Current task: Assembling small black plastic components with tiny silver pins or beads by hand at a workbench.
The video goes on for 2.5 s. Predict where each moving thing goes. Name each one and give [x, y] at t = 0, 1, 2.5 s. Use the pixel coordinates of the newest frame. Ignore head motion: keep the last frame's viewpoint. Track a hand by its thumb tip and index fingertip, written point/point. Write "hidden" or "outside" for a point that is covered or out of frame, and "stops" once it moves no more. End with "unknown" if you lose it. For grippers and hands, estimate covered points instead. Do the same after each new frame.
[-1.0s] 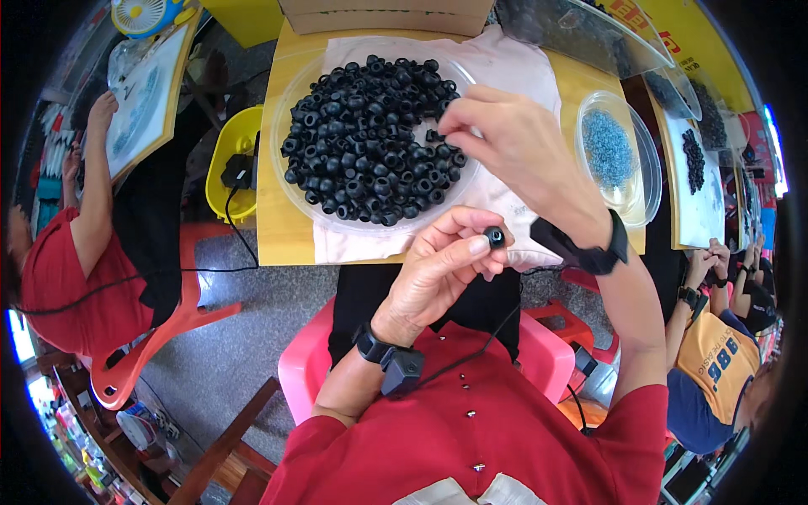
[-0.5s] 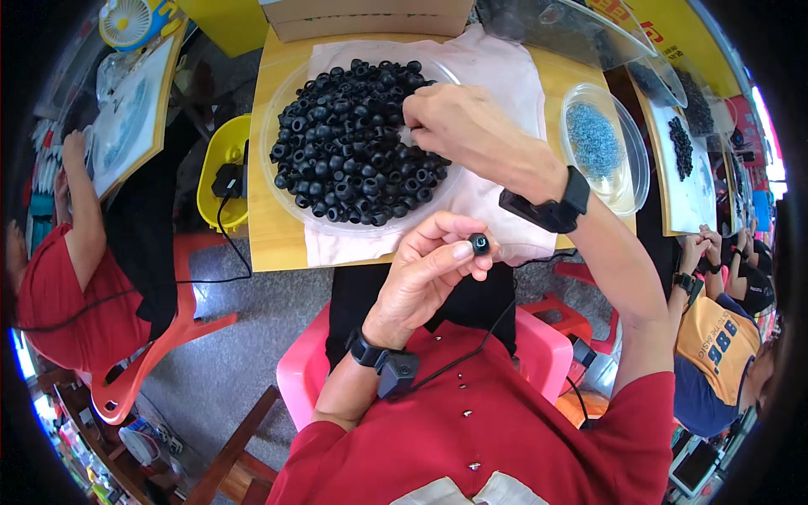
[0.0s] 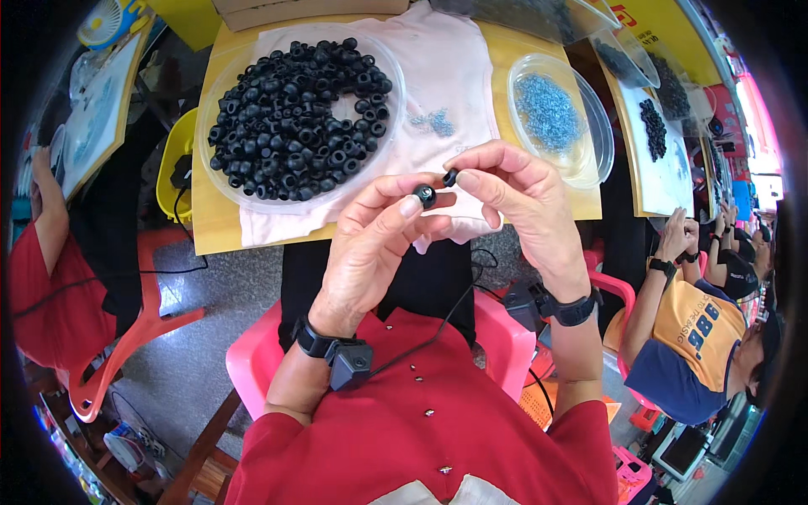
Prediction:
round black plastic shell with silver insert: [425, 196] [455, 205] [448, 190]
small black plastic cap: [449, 177] [474, 197] [472, 179]
left hand: [407, 198]/[423, 178] [443, 209]/[454, 191] [434, 195]/[445, 174]
right hand: [468, 177]/[457, 167] [489, 199]/[484, 194] [480, 188]/[476, 174]

